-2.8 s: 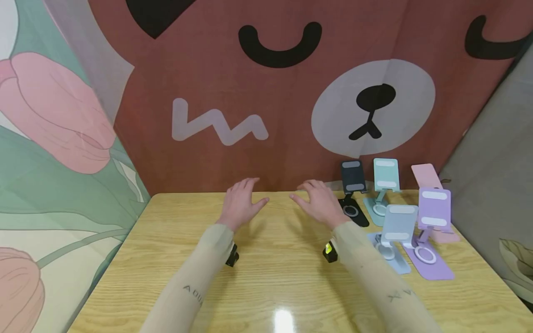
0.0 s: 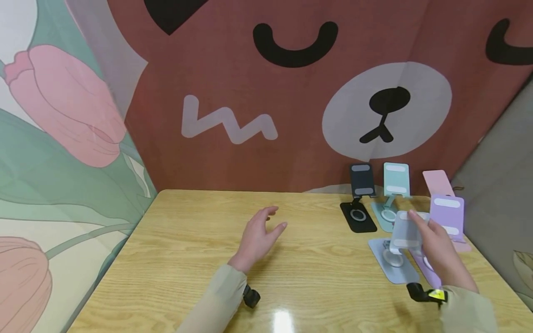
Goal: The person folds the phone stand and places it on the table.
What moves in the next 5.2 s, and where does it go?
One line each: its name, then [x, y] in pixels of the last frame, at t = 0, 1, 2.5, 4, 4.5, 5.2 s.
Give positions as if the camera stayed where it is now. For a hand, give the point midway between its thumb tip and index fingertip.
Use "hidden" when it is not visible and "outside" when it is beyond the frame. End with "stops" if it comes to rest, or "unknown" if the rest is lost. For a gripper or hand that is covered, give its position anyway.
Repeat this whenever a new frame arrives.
light blue phone stand: [401, 242] [394, 239] [342, 214] [302, 200] [296, 203] [292, 206]
left hand: [284, 216] [286, 217] [291, 216] [289, 205] [283, 208] [279, 209]
right hand: [419, 216] [406, 211] [349, 182] [305, 167] [304, 175] [298, 181]

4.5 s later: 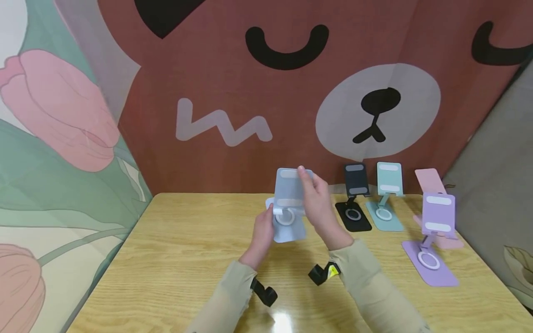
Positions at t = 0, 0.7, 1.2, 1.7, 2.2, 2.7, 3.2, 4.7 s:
light blue phone stand: [288, 202] [283, 205] [283, 205] [283, 208] [285, 209] [286, 211] [284, 216] [280, 221]
right hand: [298, 175] [291, 181] [291, 181] [291, 181] [292, 180] [294, 183] [291, 191] [288, 201]

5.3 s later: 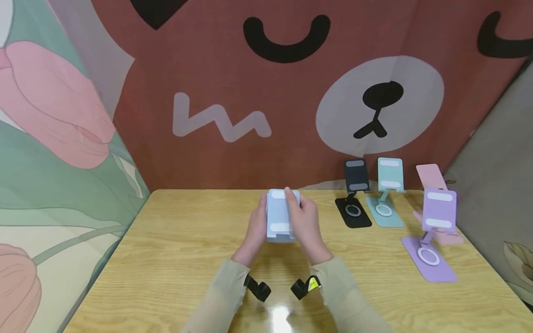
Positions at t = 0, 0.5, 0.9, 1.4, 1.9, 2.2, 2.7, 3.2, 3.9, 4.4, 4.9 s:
light blue phone stand: [280, 216] [282, 216] [279, 214] [278, 215] [277, 216] [277, 217] [278, 218] [278, 219] [277, 221] [276, 220] [257, 214]
left hand: [274, 199] [280, 199] [275, 198] [275, 198] [273, 201] [274, 201] [274, 202] [275, 200] [274, 203] [273, 202] [253, 198]
right hand: [287, 196] [292, 192] [294, 196] [288, 202] [288, 206] [288, 207] [287, 208] [288, 209] [288, 211] [288, 209] [307, 200]

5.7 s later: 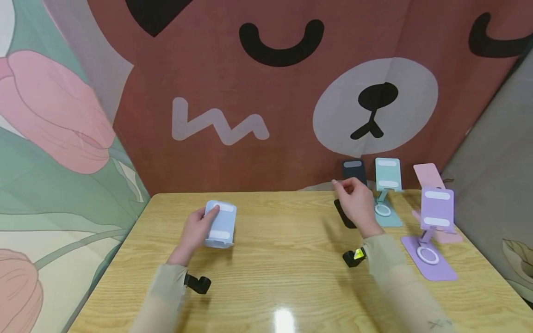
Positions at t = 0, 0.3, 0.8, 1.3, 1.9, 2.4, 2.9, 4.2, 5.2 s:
light blue phone stand: [221, 224] [202, 230] [187, 235] [187, 239] [186, 241] stops
black phone stand: [352, 176] [352, 176] [352, 176] [352, 176] [351, 190] [349, 190] [344, 192] [307, 190] [278, 199]
left hand: [217, 207] [198, 214] [182, 219] [184, 224] [179, 230] [179, 237] [178, 223] [233, 206] [266, 212]
right hand: [340, 184] [355, 178] [360, 173] [362, 172] [364, 172] [363, 171] [357, 172] [318, 160] [293, 166]

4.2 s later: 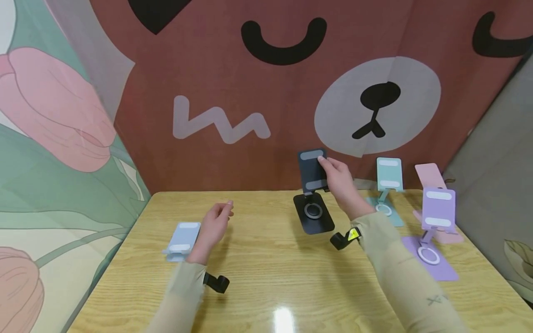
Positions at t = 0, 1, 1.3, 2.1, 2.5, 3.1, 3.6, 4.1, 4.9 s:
black phone stand: [314, 189] [288, 197] [282, 202] [277, 209] [278, 209] [276, 212] [273, 216] [274, 218] [275, 223]
left hand: [234, 205] [268, 211] [272, 213] [267, 208] [270, 209] [267, 208] stops
right hand: [320, 160] [295, 165] [289, 171] [284, 176] [284, 180] [283, 180] [279, 189] [279, 192] [280, 201]

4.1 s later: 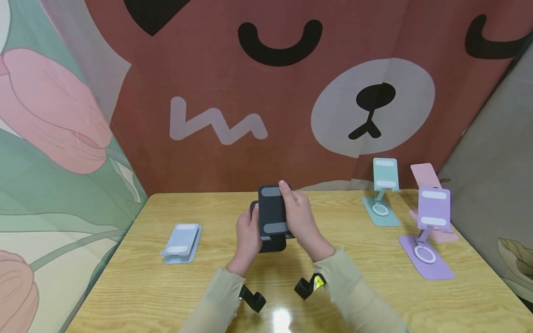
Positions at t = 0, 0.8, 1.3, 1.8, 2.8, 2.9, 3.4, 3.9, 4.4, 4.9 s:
left hand: [264, 206] [264, 205] [265, 205] [264, 206] [275, 204] [274, 204] [271, 204] stops
right hand: [277, 192] [278, 201] [279, 203] [280, 205] [283, 206] [284, 204] [284, 204] [280, 211] stops

